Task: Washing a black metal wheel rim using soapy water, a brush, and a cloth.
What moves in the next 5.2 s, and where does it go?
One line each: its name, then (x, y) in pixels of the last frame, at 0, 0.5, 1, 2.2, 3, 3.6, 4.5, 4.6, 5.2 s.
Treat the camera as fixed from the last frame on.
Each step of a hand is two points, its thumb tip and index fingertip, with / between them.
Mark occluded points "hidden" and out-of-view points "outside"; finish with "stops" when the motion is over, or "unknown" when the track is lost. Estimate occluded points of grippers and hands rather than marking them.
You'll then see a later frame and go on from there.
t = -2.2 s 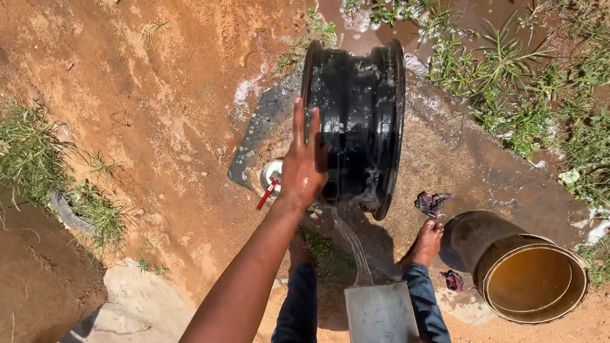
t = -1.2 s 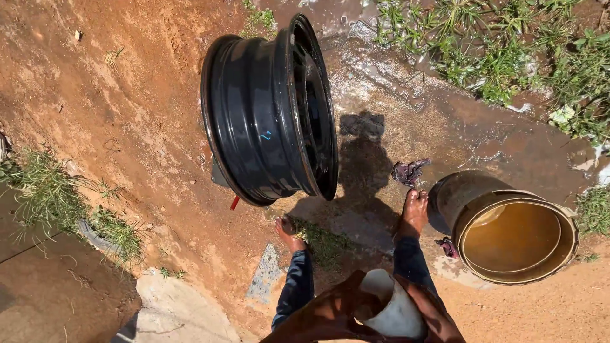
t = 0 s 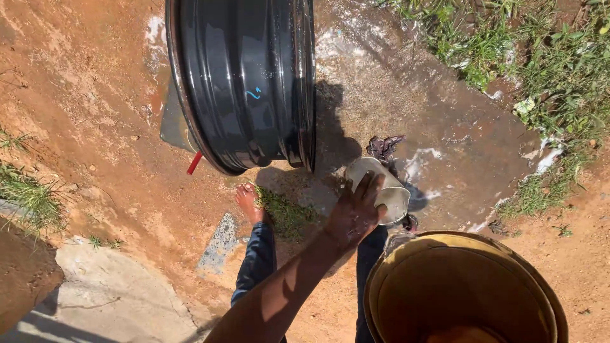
black metal wheel rim: (243, 76) (243, 76) (243, 76) (243, 76) (257, 143) (242, 116) (349, 143) (336, 127) (323, 138)
grey plastic jug: (379, 191) (379, 189) (376, 200) (242, 290) (394, 282) (427, 219) stops
large brownish water bucket: hidden hidden (469, 326) (472, 251) stops
dark wet cloth: (384, 149) (384, 149) (384, 149) (384, 149) (384, 149) (384, 149) hidden hidden (443, 172)
left hand: (382, 208)/(376, 190) (379, 217)/(376, 183) (370, 225)/(377, 190) (210, 314)/(215, 299) (141, 264)/(110, 229) (161, 177)/(168, 165) (324, 234)/(321, 230) (314, 227)/(314, 223) (308, 219)/(310, 214)

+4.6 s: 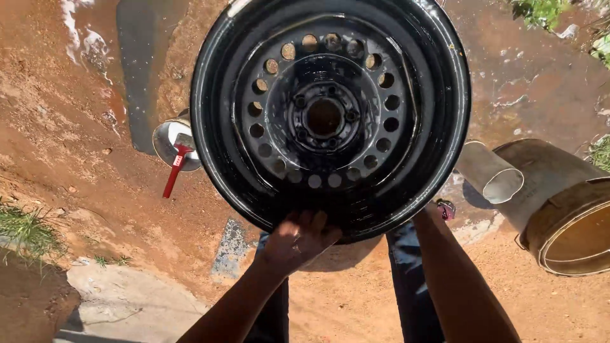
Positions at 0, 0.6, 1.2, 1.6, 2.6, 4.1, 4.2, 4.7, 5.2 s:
black metal wheel rim: (329, 110) (314, 125) (182, 228) (70, 290) stops
red-handled paintbrush: (177, 164) (177, 164) (177, 164) (177, 164) (200, 182) (347, 92) (343, 89) (352, 89) (275, 75)
dark wet cloth: hidden (495, 152) (309, 170) (315, 171) hidden hidden hidden hidden hidden
left hand: (324, 239)/(324, 236) (305, 228)/(308, 221) (322, 279)/(313, 264) (316, 301)/(310, 280) (281, 301)/(278, 299) (283, 294)/(286, 285) (284, 295)/(287, 287) (282, 299)/(282, 285) (288, 309)/(282, 298)
right hand: (398, 205)/(393, 203) (507, 218)/(500, 206) (380, 217)/(383, 207) (324, 168)/(345, 159) (151, 215)/(155, 206) (298, 154)/(283, 148) (298, 147)/(289, 141) (323, 137)/(305, 118) (234, 139)/(228, 132)

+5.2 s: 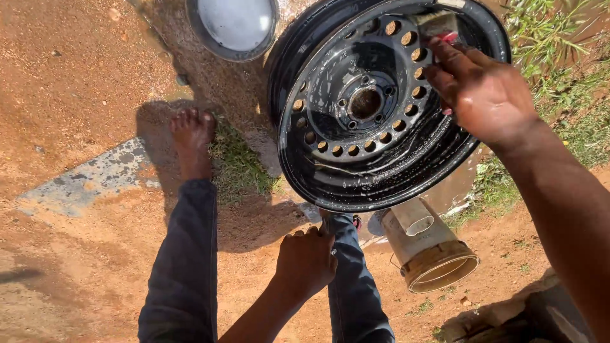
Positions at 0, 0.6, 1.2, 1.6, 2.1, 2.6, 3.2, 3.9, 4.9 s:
black metal wheel rim: (389, 103) (389, 103) (389, 103) (389, 103) (389, 103) (512, 171) (528, 163) (505, 157) (488, 165)
red-handled paintbrush: (442, 43) (447, 60) (405, 127) (440, 103) (493, 67) (406, 108) (414, 176) (413, 205) (429, 228)
left hand: (331, 258)/(324, 245) (314, 234)/(315, 216) (314, 205)/(302, 193) (306, 230)/(298, 233) (387, 123)/(365, 116) (417, 48)/(404, 49) (452, 66)/(426, 62) (471, 39)/(448, 34) (466, 38)/(444, 40)
right hand: (442, 73)/(424, 62) (481, 66)/(471, 65) (418, 157)/(411, 151) (320, 92)/(315, 83) (609, 114)/(588, 96) (485, 141)/(471, 136) (468, 202)/(457, 197) (455, 220)/(447, 208) (453, 242)/(448, 230)

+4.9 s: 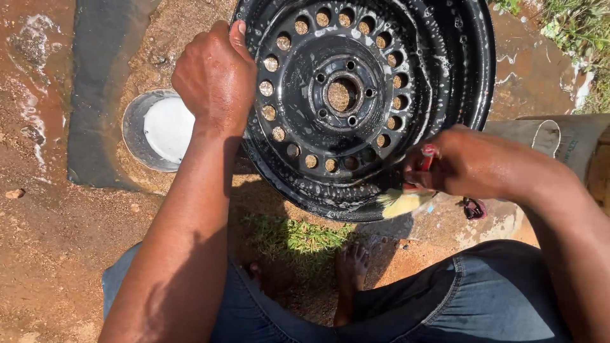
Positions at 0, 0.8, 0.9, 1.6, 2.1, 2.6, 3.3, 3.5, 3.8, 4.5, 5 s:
black metal wheel rim: (362, 100) (358, 105) (354, 103) (337, 97) (331, 96) (368, 84) (419, 91) (412, 95) (414, 101) (389, 83) (395, 79)
red-handled paintbrush: (415, 183) (466, 113) (462, 55) (399, 147) (418, 68) outside outside outside outside (526, 12) (538, 78)
left hand: (238, 23)/(230, 39) (241, 32)/(231, 48) (238, 31)/(228, 48) (227, 27)/(216, 46) (234, 26)/(222, 43) (243, 15)/(233, 32) outside/(273, 8) outside/(271, 9) outside/(271, 12) outside/(261, 19) (275, 0)/(260, 19)
right hand: (403, 192)/(395, 183) (462, 111)/(458, 109) (453, 73)/(460, 67) (403, 150)/(410, 153) (422, 64)/(443, 69) outside outside outside outside (530, 20)/(543, 39) (605, 21)/(583, 40)

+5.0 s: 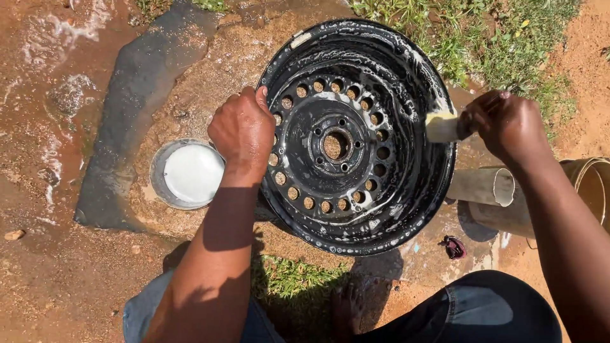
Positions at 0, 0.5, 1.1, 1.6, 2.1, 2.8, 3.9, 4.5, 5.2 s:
black metal wheel rim: (355, 137) (348, 139) (362, 144) (364, 143) (363, 137) (355, 141) (332, 148) (333, 148) (326, 148)
red-handled paintbrush: (456, 124) (458, 181) (358, 47) (311, 78) (300, 119) (298, 164) (390, 186) (340, 197) (366, 163)
left hand: (259, 95)/(249, 108) (257, 98)/(248, 110) (234, 82)/(249, 104) (223, 80)/(245, 104) (219, 81)/(244, 104) (238, 91)/(245, 105) (250, 111)/(241, 125) (248, 111)/(238, 124) (245, 110)/(233, 123)
right hand: (481, 84)/(475, 97) (473, 145)/(478, 159) (404, 36)/(403, 37) (357, 48)/(352, 52) (332, 75)/(326, 84) (307, 113)/(309, 129) (379, 184)/(388, 185) (332, 187)/(345, 196) (365, 158)/(364, 157)

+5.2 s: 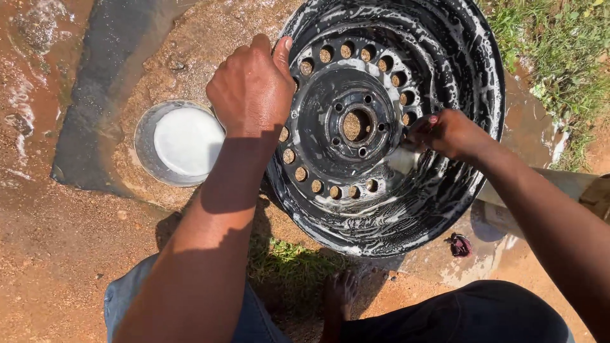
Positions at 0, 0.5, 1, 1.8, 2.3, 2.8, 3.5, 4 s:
black metal wheel rim: (381, 122) (382, 110) (388, 106) (417, 123) (421, 109) (418, 109) (412, 124) (421, 141)
red-handled paintbrush: (412, 145) (423, 111) (442, 53) (353, 57) (356, 162) (123, 129) (334, 65) (458, 66)
left hand: (286, 36)/(265, 52) (285, 36)/(264, 51) (283, 28)/(262, 46) (297, 24)/(279, 39) (288, 15)/(269, 37) (306, 21)/(281, 16) (295, 10)/(273, 25) (302, 25)/(281, 48)
right hand: (414, 138)/(411, 136) (423, 106)/(416, 105) (441, 72)/(444, 66) (356, 65)/(355, 60) (358, 166)/(364, 162) (132, 118)/(122, 103) (406, 32)/(384, 27) (480, 62)/(483, 57)

